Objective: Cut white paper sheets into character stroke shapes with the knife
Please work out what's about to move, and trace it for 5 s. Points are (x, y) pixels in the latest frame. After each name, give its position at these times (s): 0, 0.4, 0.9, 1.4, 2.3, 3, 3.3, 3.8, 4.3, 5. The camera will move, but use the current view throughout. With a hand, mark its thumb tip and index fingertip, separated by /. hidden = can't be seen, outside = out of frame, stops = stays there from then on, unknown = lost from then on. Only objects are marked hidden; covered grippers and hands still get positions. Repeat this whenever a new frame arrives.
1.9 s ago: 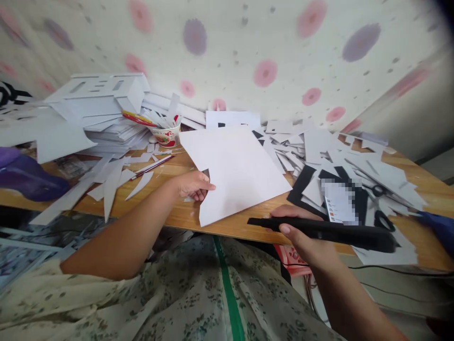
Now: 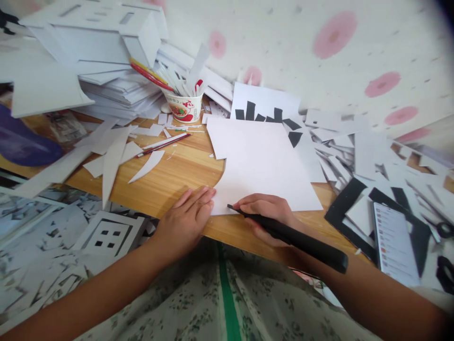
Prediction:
large white paper sheet: (260, 165) (260, 165) (263, 168) (265, 172) (267, 170) (280, 160) (279, 158) (271, 162) (269, 165) (265, 166)
black utility knife: (288, 234) (299, 246) (353, 193) (349, 189) (359, 191) (360, 243) (339, 243) (308, 262) (338, 303) (412, 299)
small white paper triangle: hidden hidden hidden (213, 207) (216, 203) (225, 198) (227, 198) (224, 199) (229, 204) (226, 200)
left hand: (201, 216)/(213, 208) (198, 218)/(213, 207) (212, 218)/(212, 192) (213, 212)/(208, 195) (210, 208)/(209, 191) (216, 200)/(211, 185) (218, 200)/(214, 186) (217, 201)/(218, 185) (217, 205)/(219, 192) (216, 197)/(214, 181)
right hand: (250, 222)/(240, 217) (258, 229)/(248, 225) (318, 182)/(318, 184) (319, 175)/(324, 180) (330, 173)/(332, 180) (289, 215)/(289, 204) (267, 212)/(262, 205) (250, 222)/(246, 216) (271, 241)/(265, 240) (335, 266)/(320, 253)

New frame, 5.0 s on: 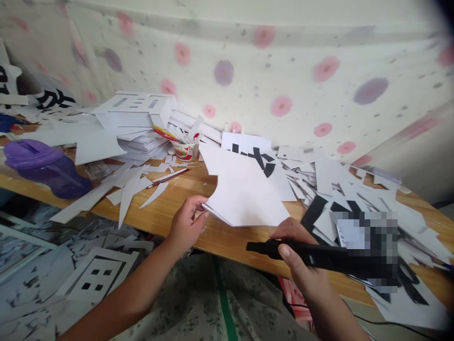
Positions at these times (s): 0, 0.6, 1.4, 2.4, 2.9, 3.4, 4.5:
black utility knife: (318, 256) (337, 265) (275, 236) (266, 237) (271, 236) (269, 236) (276, 234)
small white paper triangle: (215, 214) (230, 208) (232, 222) (225, 222) (224, 221) (221, 219) hidden
left hand: (208, 213)/(206, 201) (220, 207)/(221, 193) (229, 213)/(225, 202) (225, 217)/(221, 212) (226, 224)/(224, 212) (227, 222)/(225, 221) (193, 200)/(186, 192)
right hand: (279, 245)/(273, 240) (288, 257)/(287, 264) (262, 219)/(260, 225) (255, 223)/(257, 221) (259, 222)/(262, 224) (258, 221)/(261, 224) (264, 221)/(271, 226)

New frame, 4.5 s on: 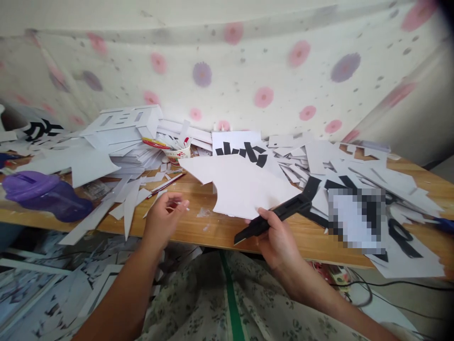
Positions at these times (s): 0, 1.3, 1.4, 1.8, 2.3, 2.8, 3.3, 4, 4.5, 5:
large white paper sheet: (238, 186) (155, 170) (157, 181) (145, 204) (167, 208) (179, 206) (181, 204) (187, 191) (158, 179) (205, 187)
black utility knife: (272, 218) (324, 255) (318, 258) (300, 245) (259, 223) (266, 214) (264, 206) (268, 211) (288, 211) (291, 240)
left hand: (190, 201)/(183, 195) (242, 193)/(230, 189) (239, 193)/(228, 191) (235, 201)/(225, 198) (246, 209)/(238, 216) (256, 210)/(244, 217) (256, 209)/(241, 207) (258, 202)/(238, 184) (249, 209)/(237, 193) (237, 216)/(228, 206)
right hand: (258, 208)/(267, 212) (302, 255)/(302, 213) (307, 258)/(301, 213) (280, 247)/(280, 214) (253, 228)/(255, 227) (255, 213)/(256, 214) (254, 201)/(258, 202) (257, 209)/(258, 209) (284, 189)/(273, 192) (281, 219)/(281, 218)

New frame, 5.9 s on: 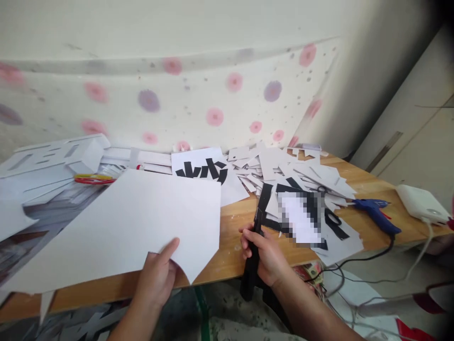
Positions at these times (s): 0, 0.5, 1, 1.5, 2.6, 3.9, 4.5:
large white paper sheet: (138, 227) (187, 219) (181, 222) (187, 222) stops
black utility knife: (253, 256) (260, 239) (257, 241) (237, 226) hidden (231, 248) (233, 258)
left hand: (179, 238)/(176, 230) (204, 231)/(201, 222) (197, 264)/(191, 252) (187, 281)/(190, 272) (197, 277)/(205, 255) (195, 271)/(201, 257) (197, 265)/(202, 253)
right hand: (243, 230)/(244, 232) (247, 221)/(244, 230) (249, 218)/(246, 227) (226, 238)/(231, 209) unknown

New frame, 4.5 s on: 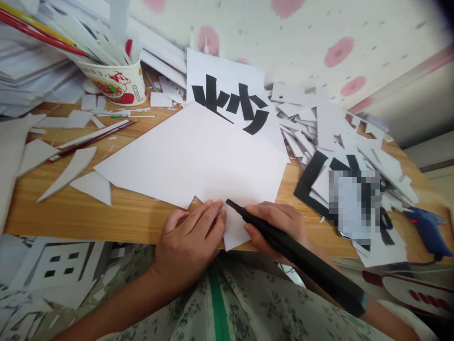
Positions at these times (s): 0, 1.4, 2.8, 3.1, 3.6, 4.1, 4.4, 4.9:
large white paper sheet: (204, 165) (204, 165) (204, 165) (213, 169) (211, 172) (196, 168) stops
black utility knife: (292, 250) (307, 300) outside (393, 318) (349, 269) (285, 181) (277, 186) (276, 189)
left hand: (218, 228)/(225, 214) (218, 230)/(230, 207) (226, 240)/(232, 226) (229, 245)/(235, 236) (200, 251)/(206, 247) (219, 265)/(210, 221) (199, 238)/(209, 222) (194, 233)/(209, 220)
right hand: (249, 226)/(245, 217) (262, 255)/(259, 244) (321, 299)/(327, 276) (321, 272)/(320, 252) (309, 248)/(312, 231) (231, 198)/(224, 187) (231, 203)/(221, 194) (233, 204)/(223, 199)

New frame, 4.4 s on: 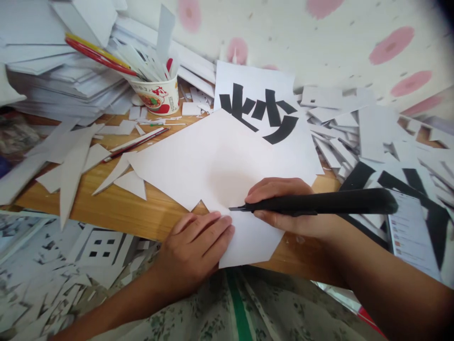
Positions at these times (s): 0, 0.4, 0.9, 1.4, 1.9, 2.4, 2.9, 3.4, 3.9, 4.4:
black utility knife: (316, 203) (315, 206) (316, 214) (335, 216) (337, 213) (323, 200) (326, 209) (331, 210) (341, 212) (349, 210)
left hand: (221, 246)/(232, 230) (217, 241)/(232, 228) (213, 233)/(230, 223) stops
right hand: (258, 215)/(248, 205) (260, 216)/(251, 210) (264, 223)/(253, 217) (281, 224)/(269, 215) (283, 223)/(271, 216) (271, 217)/(263, 207) (268, 219)/(259, 214) (274, 220)/(265, 214) (282, 222)/(274, 215) (289, 220)/(280, 215)

